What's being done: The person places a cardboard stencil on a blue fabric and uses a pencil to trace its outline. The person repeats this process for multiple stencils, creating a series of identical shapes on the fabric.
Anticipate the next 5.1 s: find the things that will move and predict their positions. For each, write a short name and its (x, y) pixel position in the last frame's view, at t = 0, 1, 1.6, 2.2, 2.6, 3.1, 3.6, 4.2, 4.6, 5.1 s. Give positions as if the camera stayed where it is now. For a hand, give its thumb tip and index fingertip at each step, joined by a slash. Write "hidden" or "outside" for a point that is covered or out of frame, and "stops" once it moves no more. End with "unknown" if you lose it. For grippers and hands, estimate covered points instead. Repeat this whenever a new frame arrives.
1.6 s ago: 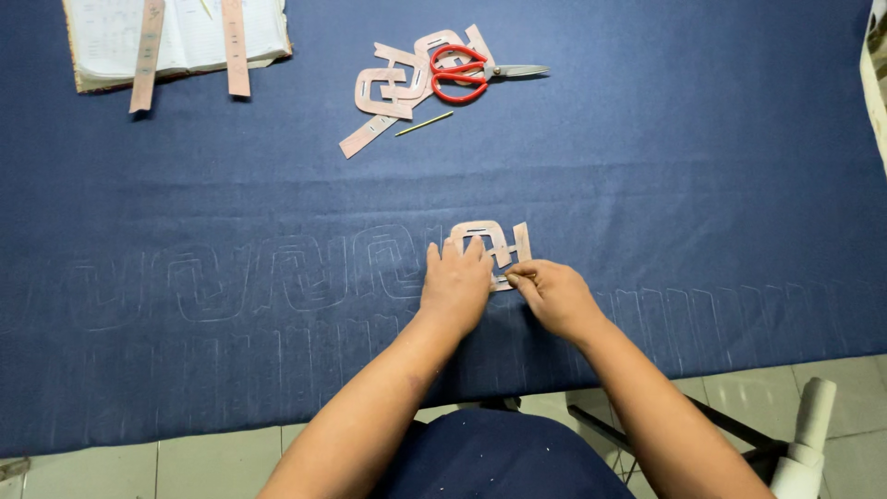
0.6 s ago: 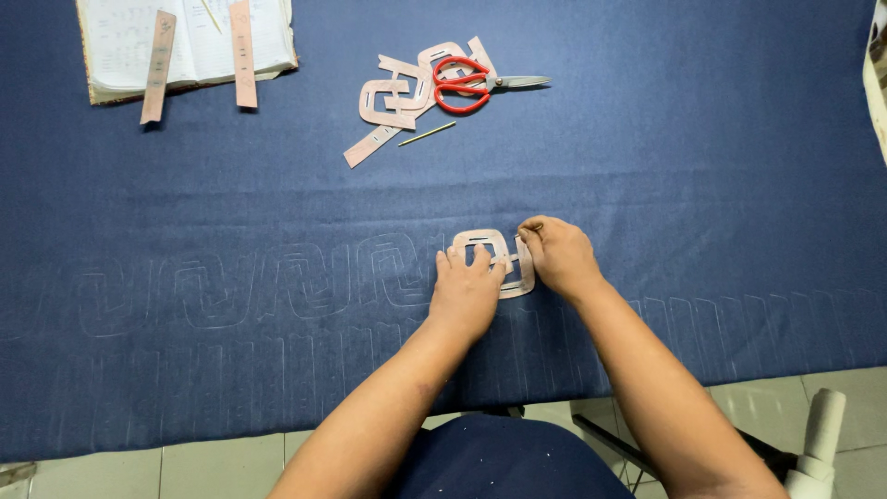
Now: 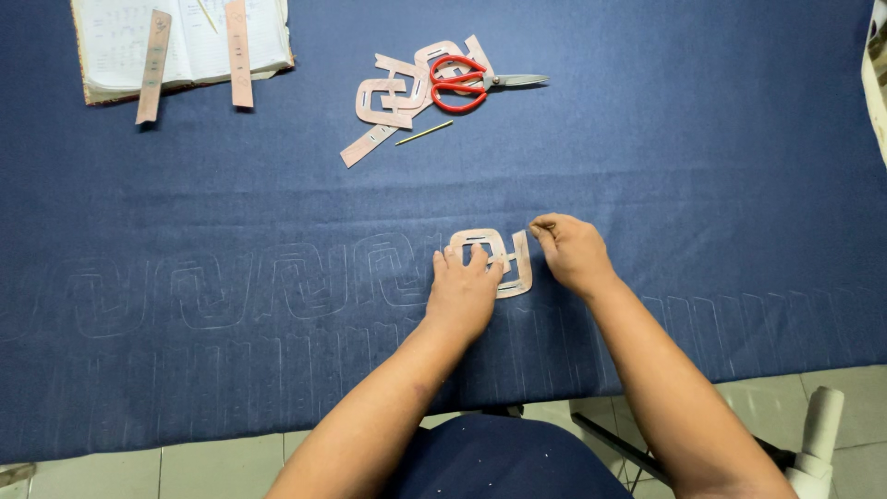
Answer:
pink cardboard stencil: (491, 263) (491, 263) (490, 263) (491, 264) (492, 263) (493, 263) (492, 262) (490, 262) (511, 301) (590, 261)
thin yellow tracing pencil: (534, 227) (524, 291) (480, 267) (510, 286) (524, 285) (526, 275) (499, 231) (496, 225) (501, 247) (649, 264)
left hand: (488, 283)/(496, 261) (476, 282)/(488, 261) (465, 288)/(463, 258) (486, 290)/(468, 262) (489, 292)/(469, 262) (490, 291)/(470, 260) (490, 292)/(470, 260) (485, 289)/(470, 254) (487, 293)/(466, 253) (535, 298)/(524, 266)
right hand: (536, 227)/(534, 223) (525, 296)/(524, 290) (487, 275)/(483, 268) (513, 291)/(512, 284) (528, 288)/(525, 282) (528, 275)/(529, 270) (504, 233)/(501, 231) (500, 223)/(493, 219) (492, 264)/(505, 258) (632, 269)/(634, 276)

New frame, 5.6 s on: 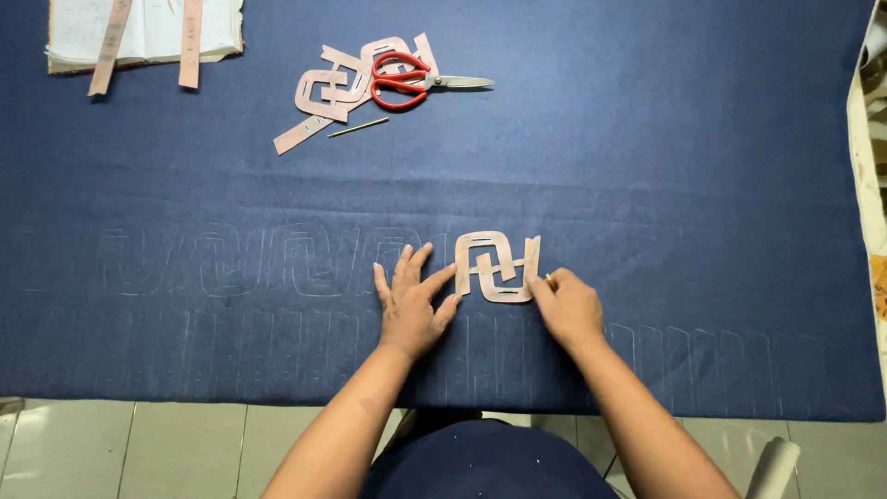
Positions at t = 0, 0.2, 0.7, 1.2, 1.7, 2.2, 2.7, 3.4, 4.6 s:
thin yellow tracing pencil: (549, 277) (555, 253) hidden hidden hidden hidden hidden (450, 283) (499, 230)
left hand: (456, 301)/(453, 269) (453, 300)/(450, 271) (451, 300)/(452, 277) (453, 299)/(451, 281) (452, 300)/(452, 281) (452, 296)/(451, 277) (484, 293)/(485, 281) (498, 315)/(495, 293) (493, 299)/(494, 271)
right hand: (535, 279)/(550, 286) (542, 264)/(549, 238) (533, 268)/(539, 233) (531, 269)/(535, 234) (532, 269)/(537, 236) (532, 268)/(537, 234) (532, 268)/(538, 235) (447, 275)/(448, 276) (498, 231)/(497, 231)

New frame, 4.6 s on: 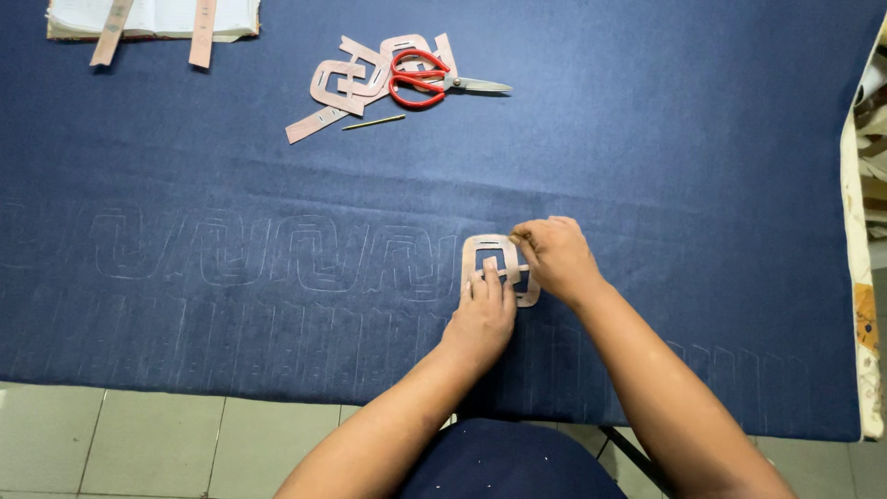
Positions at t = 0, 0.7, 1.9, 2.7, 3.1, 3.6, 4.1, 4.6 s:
thin yellow tracing pencil: (516, 237) (527, 268) (515, 265) (479, 251) (483, 271) (474, 293) (489, 261) (487, 251)
left hand: (502, 305)/(504, 277) (498, 306)/(505, 278) (470, 289)/(483, 266) (463, 284)/(469, 272) (462, 284)/(469, 271) (461, 285)/(469, 269) stops
right hand: (515, 238)/(513, 237) (534, 271)/(531, 265) (517, 267)/(517, 263) (483, 256)/(478, 248) (488, 277)/(485, 273) (480, 299)/(474, 292) (494, 264)/(494, 260) (490, 253)/(488, 251)

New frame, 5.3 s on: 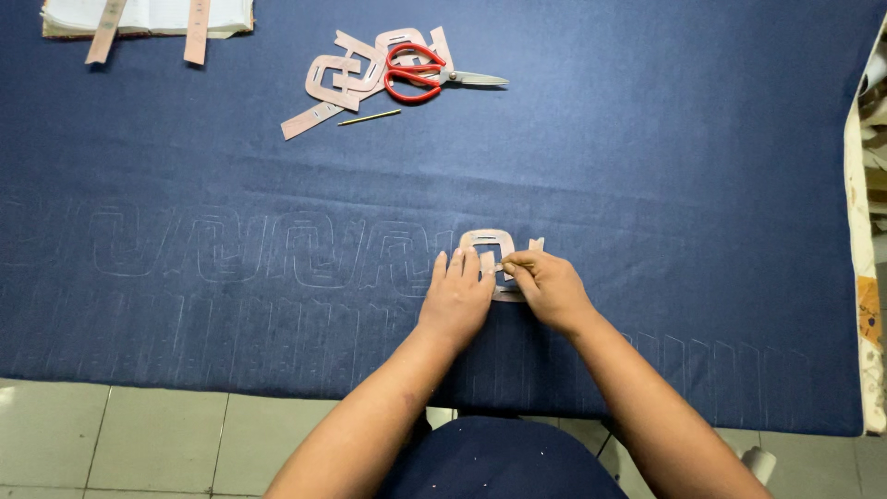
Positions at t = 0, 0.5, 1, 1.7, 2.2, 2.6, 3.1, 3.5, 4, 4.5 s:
thin yellow tracing pencil: (506, 263) (528, 283) (538, 249) (538, 237) (551, 235) (548, 245) (524, 299) (510, 297) (490, 282) (529, 292)
left hand: (484, 286)/(488, 264) (495, 296)/(488, 273) (494, 288)/(503, 266) (493, 288)/(508, 265) (495, 288)/(508, 267) (493, 291)/(508, 267) (490, 292)/(500, 270) (474, 284)/(489, 265) (470, 285)/(469, 274) (492, 297)/(477, 270)
right hand: (513, 267)/(508, 262) (528, 287)/(528, 283) (541, 251)/(541, 246) (544, 235)/(543, 234) (551, 235)/(552, 232) (550, 247)/(552, 242) (526, 305)/(524, 298) (511, 306)/(513, 297) (492, 287)/(488, 282) (532, 296)/(529, 291)

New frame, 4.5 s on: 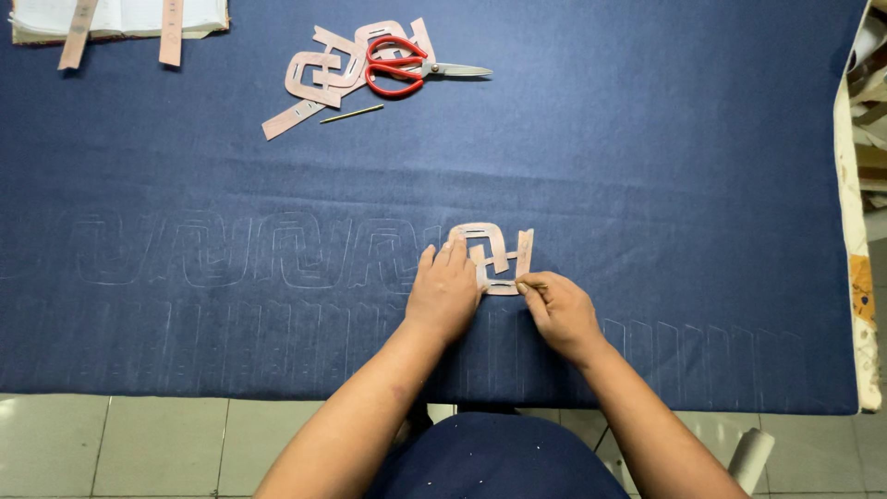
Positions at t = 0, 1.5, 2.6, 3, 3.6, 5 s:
pink cardboard stencil: (489, 259) (483, 257) (581, 268) (570, 264) stops
thin yellow tracing pencil: (520, 283) (475, 226) (646, 287) (631, 283) stops
left hand: (484, 289)/(468, 263) (478, 302)/(464, 254) (482, 306)/(469, 253) (528, 307)/(525, 271) (532, 299)/(531, 273) (529, 295)/(536, 271)
right hand: (523, 286)/(520, 281) (479, 235)/(471, 213) (618, 284)/(620, 283) (607, 279)/(613, 281) (608, 281)/(615, 274) (607, 294)/(611, 270)

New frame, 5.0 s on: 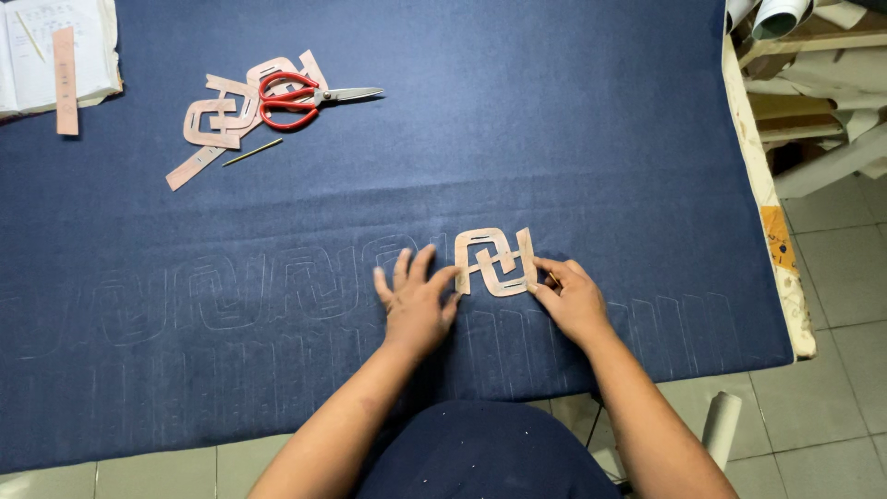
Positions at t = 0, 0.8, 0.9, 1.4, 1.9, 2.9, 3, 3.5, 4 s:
thin yellow tracing pencil: (552, 277) (452, 274) (452, 276) (460, 235) (470, 226) (528, 252) (527, 252) (518, 267) (509, 255)
left hand: (454, 300)/(459, 275) (501, 325)/(507, 297) (499, 326)/(504, 301) (498, 297)/(494, 269) (495, 297)/(489, 273) (490, 301)/(493, 270) stops
right hand: (532, 286)/(534, 262) (449, 271)/(453, 276) (450, 274)/(454, 275) (457, 232)/(458, 230) (470, 224)/(471, 223) (530, 253)/(529, 248) (529, 256)/(527, 252) (520, 272)/(519, 266) (513, 262)/(512, 256)

